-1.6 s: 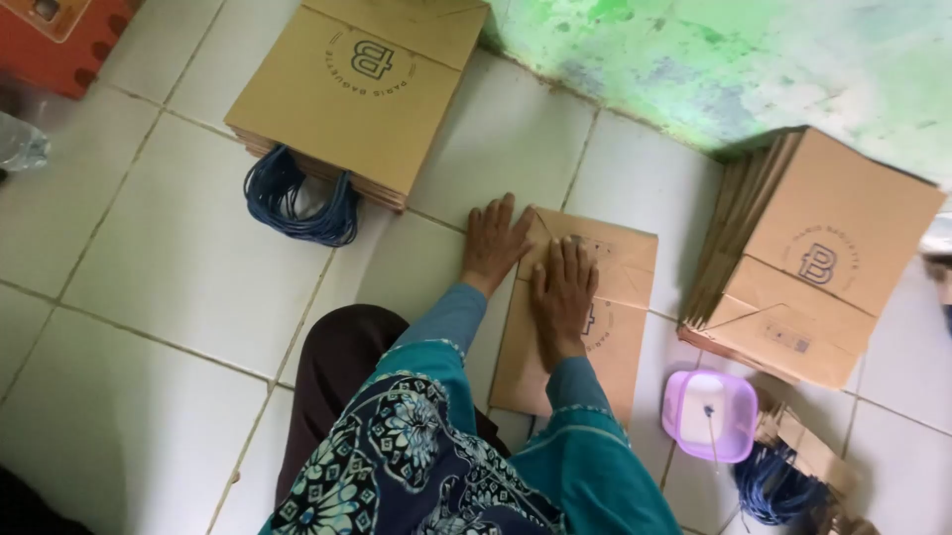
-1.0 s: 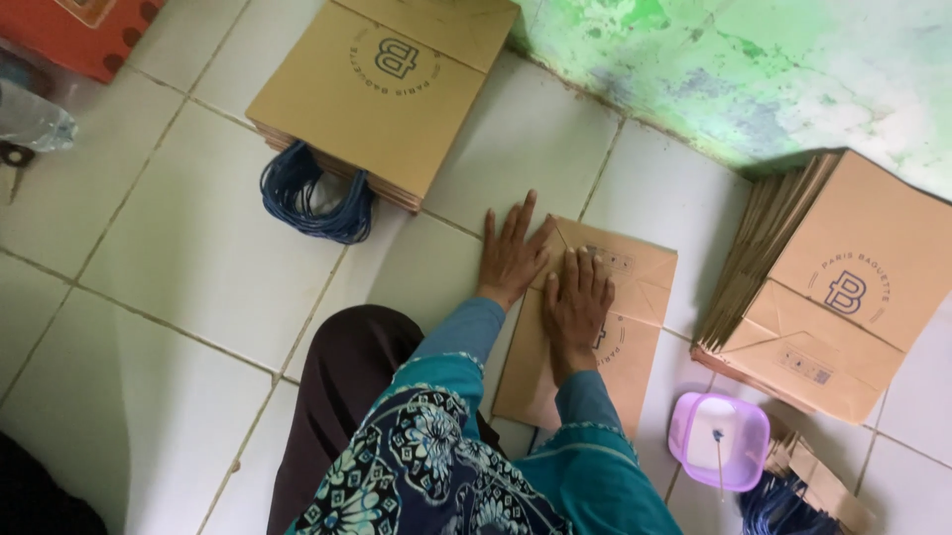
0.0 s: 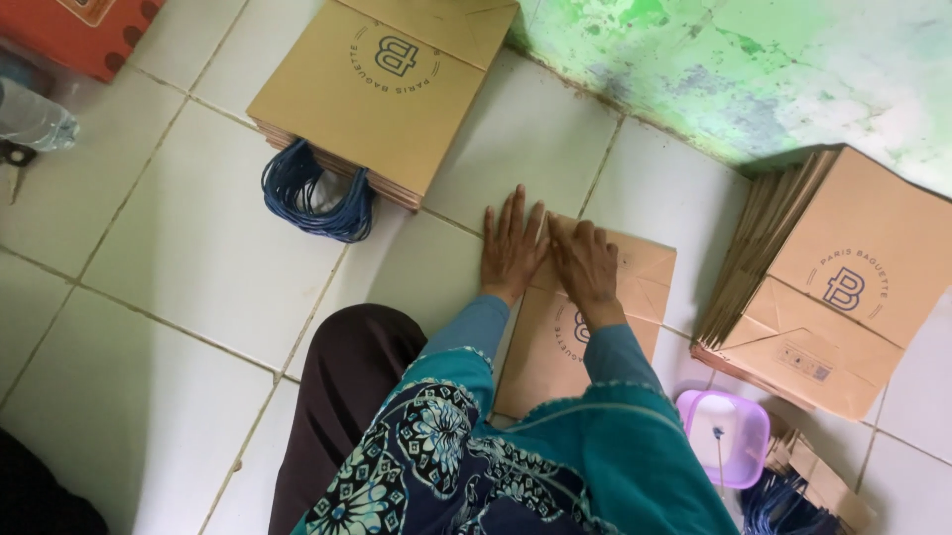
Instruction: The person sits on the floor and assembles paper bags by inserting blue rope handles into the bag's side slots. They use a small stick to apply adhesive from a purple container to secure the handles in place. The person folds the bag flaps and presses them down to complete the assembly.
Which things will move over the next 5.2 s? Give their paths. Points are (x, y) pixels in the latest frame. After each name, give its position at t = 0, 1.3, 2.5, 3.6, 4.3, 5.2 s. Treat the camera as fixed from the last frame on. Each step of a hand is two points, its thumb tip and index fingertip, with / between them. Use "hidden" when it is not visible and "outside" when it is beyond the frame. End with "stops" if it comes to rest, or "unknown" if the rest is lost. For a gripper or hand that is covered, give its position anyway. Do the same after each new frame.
brown paper bag: (583, 327) (591, 326) (368, 55) (378, 50) stops
brown paper bag: (846, 288) (846, 288) (846, 288) (846, 288) (846, 272) (829, 298)
left hand: (548, 237)/(542, 203) (528, 366)/(514, 338) (253, 86)/(241, 67) (275, 38)/outside (745, 321)/(737, 275) (703, 343)/(691, 289)
right hand: (555, 245)/(551, 224) (628, 381)/(666, 372) (406, 145)/(451, 121) (501, 191)/(526, 178) (848, 376)/(890, 389) (817, 391)/(903, 357)

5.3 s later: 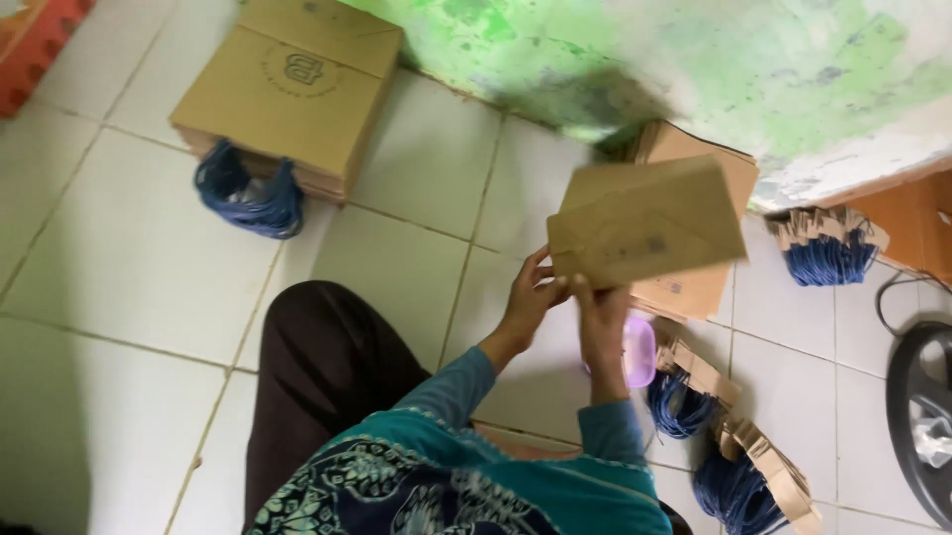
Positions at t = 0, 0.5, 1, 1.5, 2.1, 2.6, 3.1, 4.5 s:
brown paper bag: (647, 220) (524, 284) (472, 269) (472, 264) (461, 254) stops
blue rope handle with paper strip: hidden hidden hidden hidden hidden (719, 386) (742, 395) (683, 387)
left hand: (566, 278)/(554, 245) (445, 276)/(430, 232) (445, 294)/(432, 270) (457, 291)/(458, 268) (674, 371)/(701, 352) (678, 349)/(690, 344) (694, 361)/(721, 347) (700, 390)/(719, 345)
right hand: (575, 275)/(605, 245) (581, 244)/(572, 219) (458, 334)/(478, 304) (524, 355)/(531, 331) (698, 413)/(708, 421) (711, 420)/(717, 417) (748, 435)/(751, 436) (717, 413)/(714, 407)

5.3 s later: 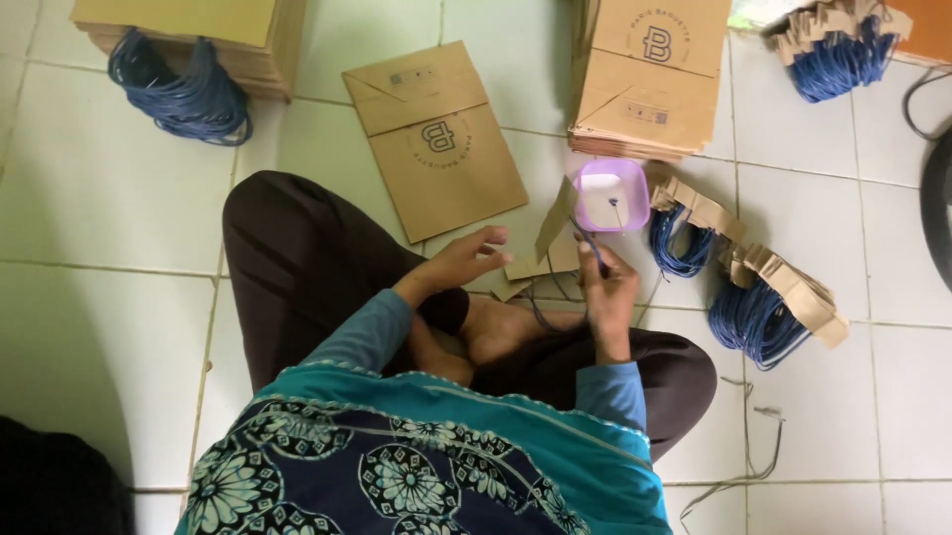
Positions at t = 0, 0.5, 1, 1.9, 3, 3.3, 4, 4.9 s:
blue rope handle with paper strip: (567, 230) (476, 221) (475, 211) (480, 201) (477, 213) stops
small glue stick: (619, 218) (619, 218) (619, 218) (605, 207) (489, 212) (509, 208) (470, 214) (531, 197)
left hand: (508, 257)/(507, 233) (460, 213)/(483, 216) (467, 209)/(481, 207) (460, 200)/(487, 194) (482, 226)/(489, 195) (485, 231)/(495, 201) (486, 227)/(498, 205) (483, 230)/(495, 197)
right hand: (583, 244)/(575, 240) (595, 283)/(598, 288) (597, 265)/(603, 262) (625, 228)/(620, 222) (509, 233)/(512, 227) (521, 231)/(521, 223) (490, 241)/(486, 230) (546, 224)/(550, 217)

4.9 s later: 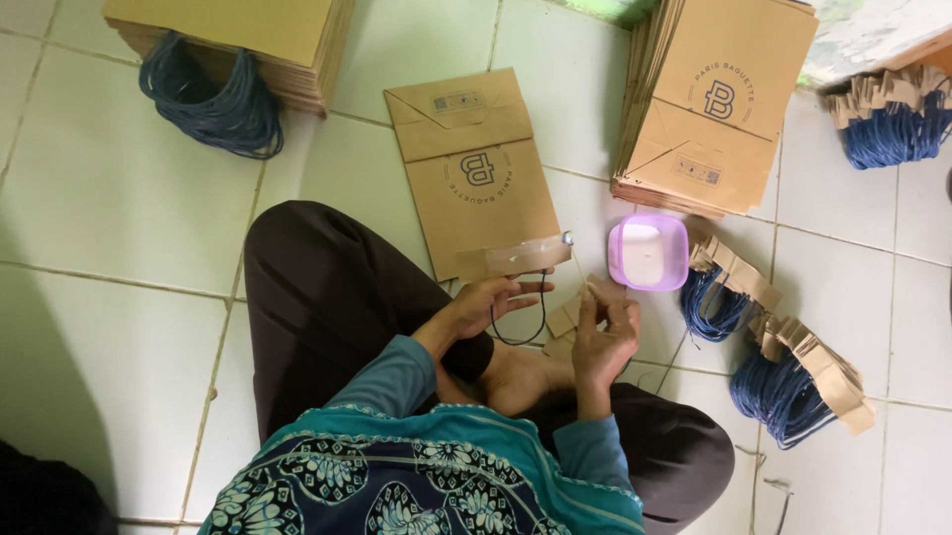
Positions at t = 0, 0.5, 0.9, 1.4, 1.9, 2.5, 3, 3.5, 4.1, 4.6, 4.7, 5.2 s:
small glue stick: (577, 265) (538, 274) (510, 284) (559, 276) (576, 275) (577, 270) (575, 268) (545, 273) (529, 276) (504, 282) (545, 274) (540, 276)
left hand: (518, 289)/(534, 252) (518, 288)/(533, 252) (520, 287)/(532, 251) (517, 292)/(531, 252) (517, 290)/(534, 254) (516, 292)/(536, 254) (516, 293)/(537, 262) (516, 291)/(535, 257) (524, 287)/(535, 270) (530, 292)/(543, 277) (519, 299)/(533, 251) (514, 302)/(533, 246)
right hand: (589, 295)/(594, 289) (558, 297)/(561, 291) (526, 311)/(524, 309) (563, 310)/(564, 299) (588, 305)/(590, 296) (590, 304)/(592, 296) (584, 297)/(589, 291) (558, 300)/(562, 292) (545, 300)/(549, 296) (529, 312)/(529, 303) (564, 308)/(562, 297) (562, 310)/(559, 301)

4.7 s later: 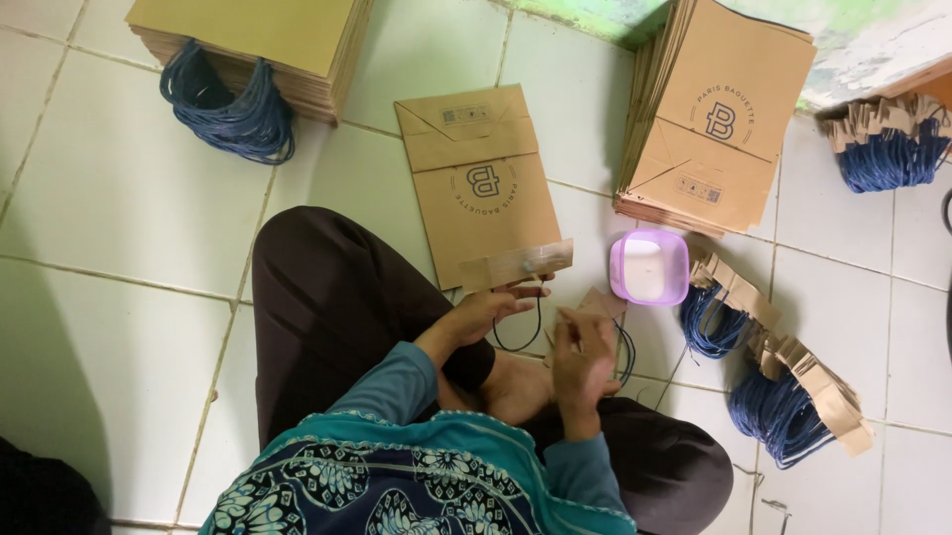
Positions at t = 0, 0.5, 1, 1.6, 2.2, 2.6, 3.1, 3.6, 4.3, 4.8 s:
blue rope handle with paper strip: (518, 276) (519, 276) (519, 276) (514, 274) (515, 272) (513, 272) (514, 271) (511, 270) (510, 270) (498, 265)
small glue stick: (547, 284) (542, 285) (519, 297) (518, 298) (522, 294) (562, 283) (572, 277) (570, 279) (607, 274) (641, 288)
left hand: (521, 307)/(536, 260) (516, 310)/(536, 256) (516, 308)/(544, 264) (514, 307)/(534, 264) (518, 301)/(536, 261) (513, 297)/(539, 263) (513, 300)/(533, 255) (510, 298)/(532, 253) (510, 298)/(531, 257) (510, 289)/(517, 248)
right hand: (566, 317)/(563, 306) (564, 319)/(560, 311) (542, 309)/(548, 311) (559, 318)/(560, 312) (541, 316)/(541, 310) (578, 312)/(578, 306) (587, 308)/(588, 301) (587, 310)/(587, 302) (617, 303)/(622, 299) (649, 299)/(651, 298)

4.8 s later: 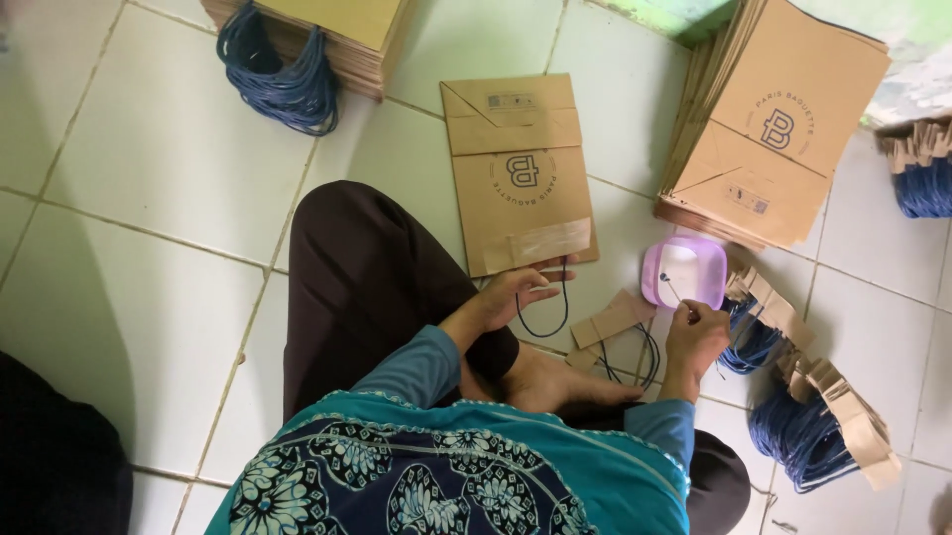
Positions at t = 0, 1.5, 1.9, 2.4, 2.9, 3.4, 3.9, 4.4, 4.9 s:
small glue stick: (677, 294) (711, 283) (518, 276) (518, 277) (545, 274) (537, 272) (512, 276) (524, 273) (526, 284)
left hand: (551, 283)/(560, 242) (548, 277)/(569, 248) (548, 288)/(569, 256) (546, 287)/(563, 271) (543, 285)/(557, 256) (548, 281)/(547, 267) (553, 289)/(558, 284) (554, 281)/(554, 274) (549, 277)/(557, 272)
right hand: (684, 307)/(686, 305) (713, 307)/(711, 303) (543, 300)/(545, 294) (540, 301)/(537, 293) (567, 297)/(565, 292) (564, 296)/(561, 292) (533, 297)/(530, 289) (550, 291)/(547, 287) (558, 302)/(556, 298)

